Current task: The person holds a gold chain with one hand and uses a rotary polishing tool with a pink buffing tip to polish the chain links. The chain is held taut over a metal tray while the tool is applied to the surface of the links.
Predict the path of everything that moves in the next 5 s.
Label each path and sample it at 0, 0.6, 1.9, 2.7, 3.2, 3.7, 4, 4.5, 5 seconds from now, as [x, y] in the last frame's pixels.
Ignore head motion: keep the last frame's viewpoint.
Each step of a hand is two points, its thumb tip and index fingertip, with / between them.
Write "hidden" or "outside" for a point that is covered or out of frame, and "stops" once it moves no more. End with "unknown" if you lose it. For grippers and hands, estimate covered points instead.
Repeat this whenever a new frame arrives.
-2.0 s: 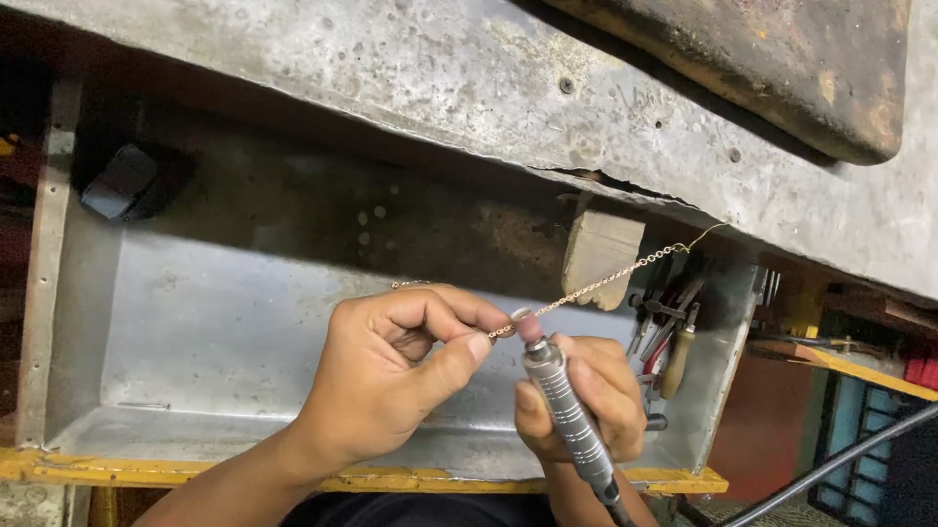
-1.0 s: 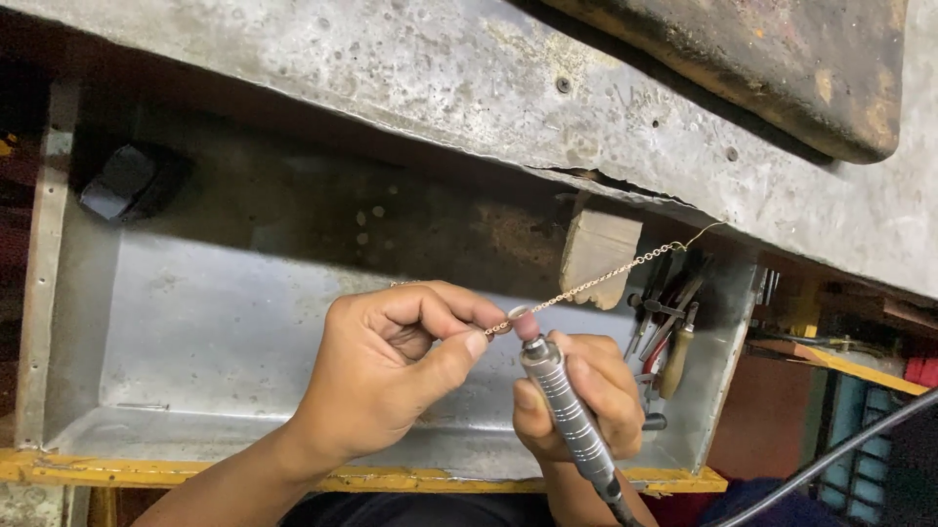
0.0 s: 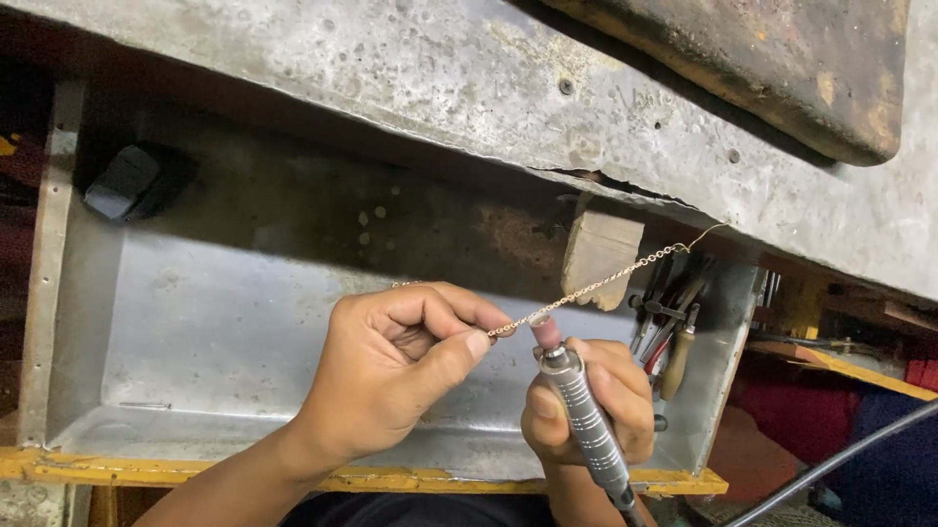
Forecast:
rotary polishing tool with pink tip: [585, 417] [566, 426] [568, 424] [558, 420] [579, 408] [565, 414] [569, 415] [586, 420] [568, 421]
right hand: [552, 406]/[595, 375] [525, 407]/[573, 386] [527, 404]/[576, 383] [516, 403]/[564, 377] [538, 388]/[587, 368] [523, 394]/[569, 373] [529, 394]/[573, 374] [551, 398]/[594, 375] [528, 403]/[572, 377]

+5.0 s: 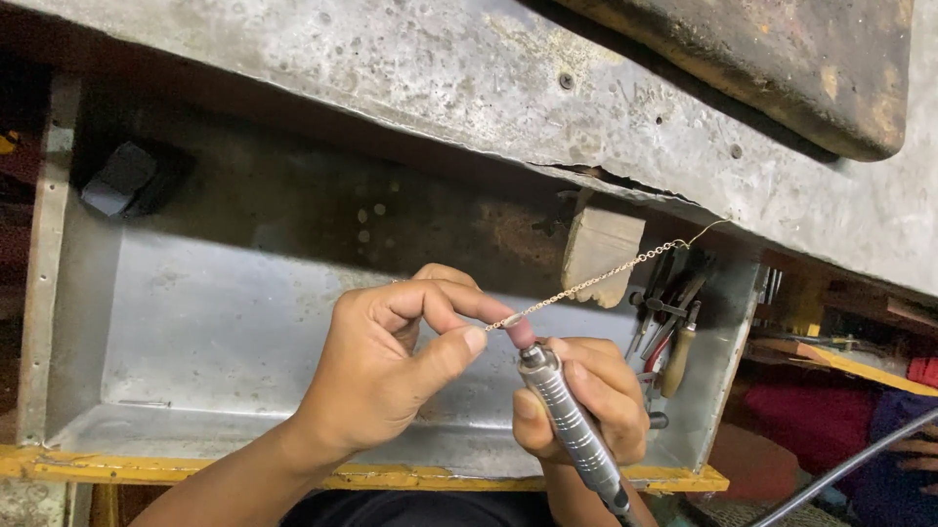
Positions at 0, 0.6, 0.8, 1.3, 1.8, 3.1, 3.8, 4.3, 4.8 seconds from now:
rotary polishing tool with pink tip: [569, 419] [571, 415] [571, 409] [593, 404] [564, 410] [564, 409] [574, 418] [568, 415] [578, 400]
right hand: [529, 401]/[573, 375] [527, 392]/[573, 372] [533, 383]/[577, 365] [557, 382]/[597, 360] [527, 391]/[570, 368] [524, 390]/[573, 370] [537, 404]/[583, 377] [528, 396]/[574, 375] [539, 386]/[587, 363]

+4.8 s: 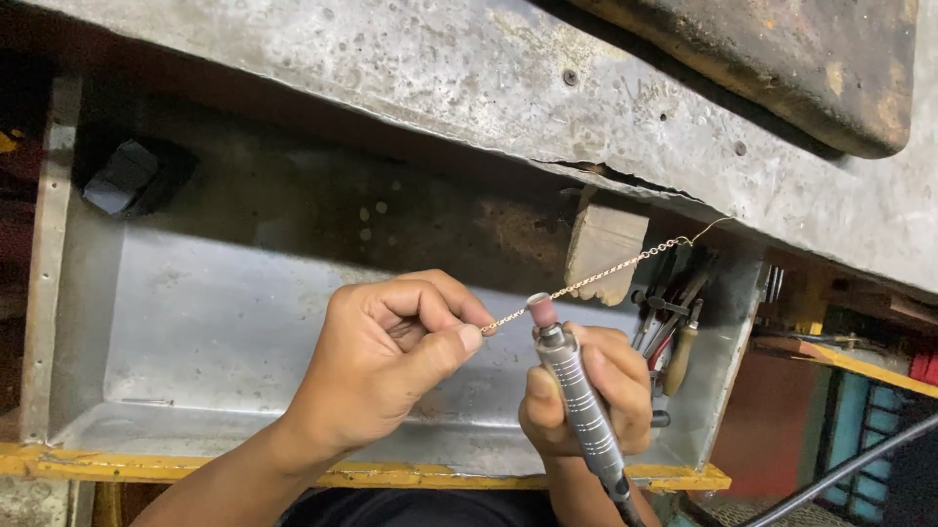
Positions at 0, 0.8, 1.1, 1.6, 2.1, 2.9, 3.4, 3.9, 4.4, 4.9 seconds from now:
rotary polishing tool with pink tip: [580, 398] [583, 422] [575, 405] [546, 416] [568, 416] [548, 419] [549, 421] [558, 414] [539, 422] [565, 417]
left hand: [475, 332]/[459, 361] [458, 339]/[444, 362] [460, 341]/[446, 368] [461, 338]/[438, 370] [461, 339]/[440, 366] [463, 339]/[439, 365] [465, 341]/[438, 365] [462, 341]/[442, 371] [464, 341]/[436, 369] [460, 348]/[448, 368]
right hand: [541, 384]/[590, 361] [547, 408]/[595, 384] [540, 380]/[585, 364] [508, 395]/[551, 377] [531, 397]/[577, 380] [509, 403]/[554, 381] [512, 403]/[559, 384] [521, 395]/[566, 376] [497, 404]/[543, 382] [525, 398]/[573, 377]

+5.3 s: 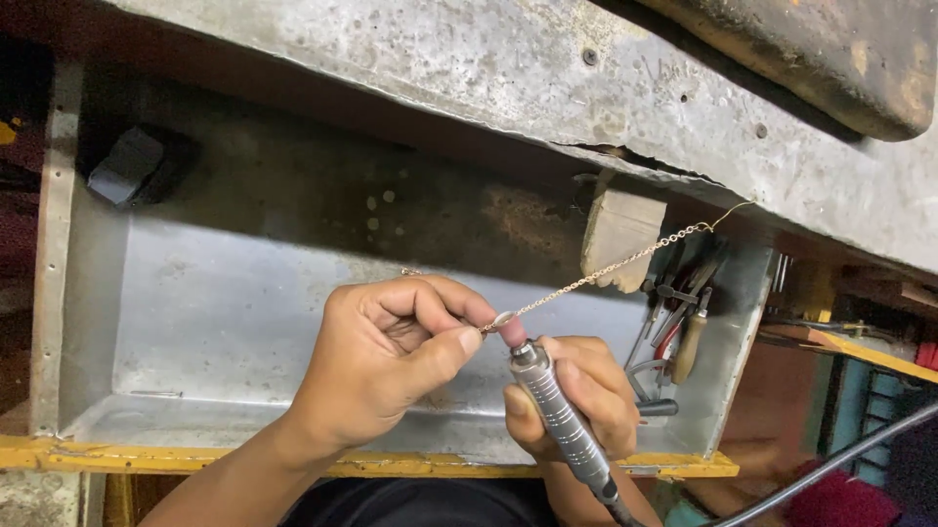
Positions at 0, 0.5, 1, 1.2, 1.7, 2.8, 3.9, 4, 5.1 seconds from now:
rotary polishing tool with pink tip: [560, 414] [572, 414] [567, 415] [572, 410] [570, 421] [580, 427] [580, 411] [581, 411] [558, 412]
right hand: [518, 395]/[565, 373] [532, 394]/[575, 373] [527, 395]/[573, 373] [533, 392]/[575, 371] [526, 403]/[576, 383] [541, 408]/[587, 385] [541, 393]/[587, 369] [540, 394]/[586, 373] [513, 390]/[566, 370]

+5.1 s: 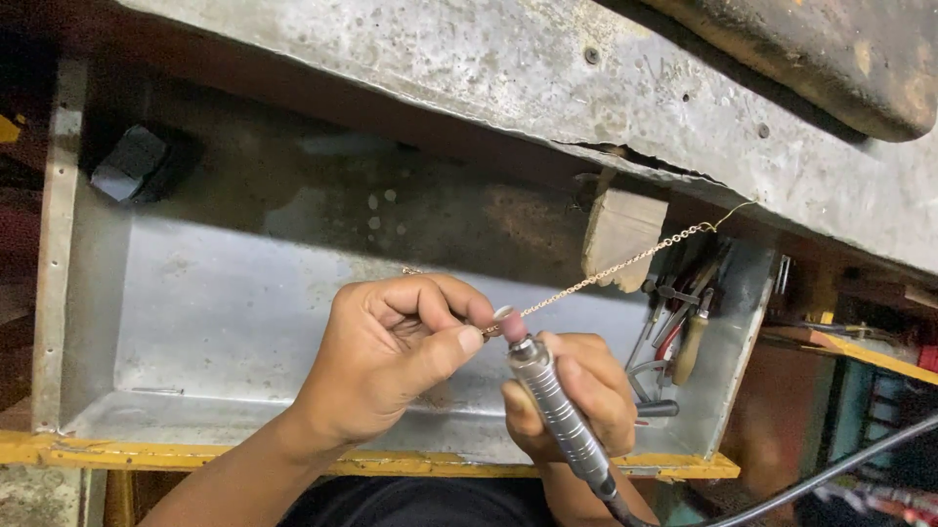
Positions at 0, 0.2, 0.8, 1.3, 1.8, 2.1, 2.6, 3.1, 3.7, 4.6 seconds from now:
rotary polishing tool with pink tip: [558, 411] [565, 406] [583, 400] [573, 399] [572, 400] [578, 399] [546, 415] [580, 407] [580, 414] [571, 417]
right hand: [514, 389]/[566, 370] [524, 384]/[575, 368] [545, 380]/[594, 362] [534, 375]/[582, 359] [531, 378]/[576, 359] [536, 376]/[584, 359] [504, 393]/[548, 371] [543, 394]/[587, 369] [546, 398]/[589, 376] [532, 401]/[577, 375]

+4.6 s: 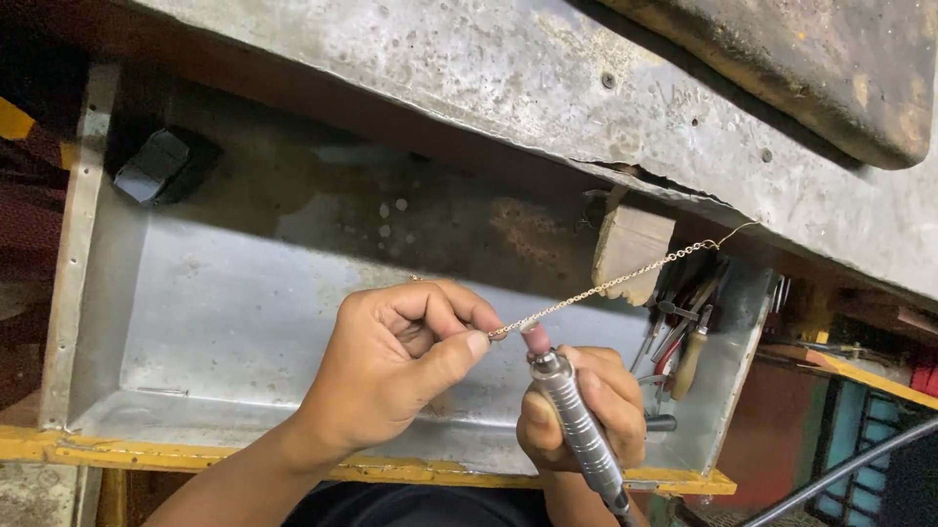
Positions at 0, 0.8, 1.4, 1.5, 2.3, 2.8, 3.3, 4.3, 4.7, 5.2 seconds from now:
rotary polishing tool with pink tip: [579, 425] [564, 425] [557, 422] [575, 408] [574, 409] [546, 420] [577, 407] [571, 409] [566, 409] [554, 420]
left hand: [483, 339]/[469, 360] [481, 337]/[462, 367] [483, 339]/[457, 363] [485, 343]/[467, 364] [483, 345]/[463, 370] [470, 344]/[453, 370] [465, 340]/[447, 357] [465, 353]/[450, 375] stops
right hand: [541, 408]/[585, 383] [523, 408]/[566, 383] [513, 400]/[557, 379] [538, 386]/[582, 368] [534, 380]/[574, 364] [504, 399]/[548, 379] [539, 385]/[585, 369] [533, 389]/[579, 372] [526, 389]/[572, 374] [515, 391]/[556, 376]

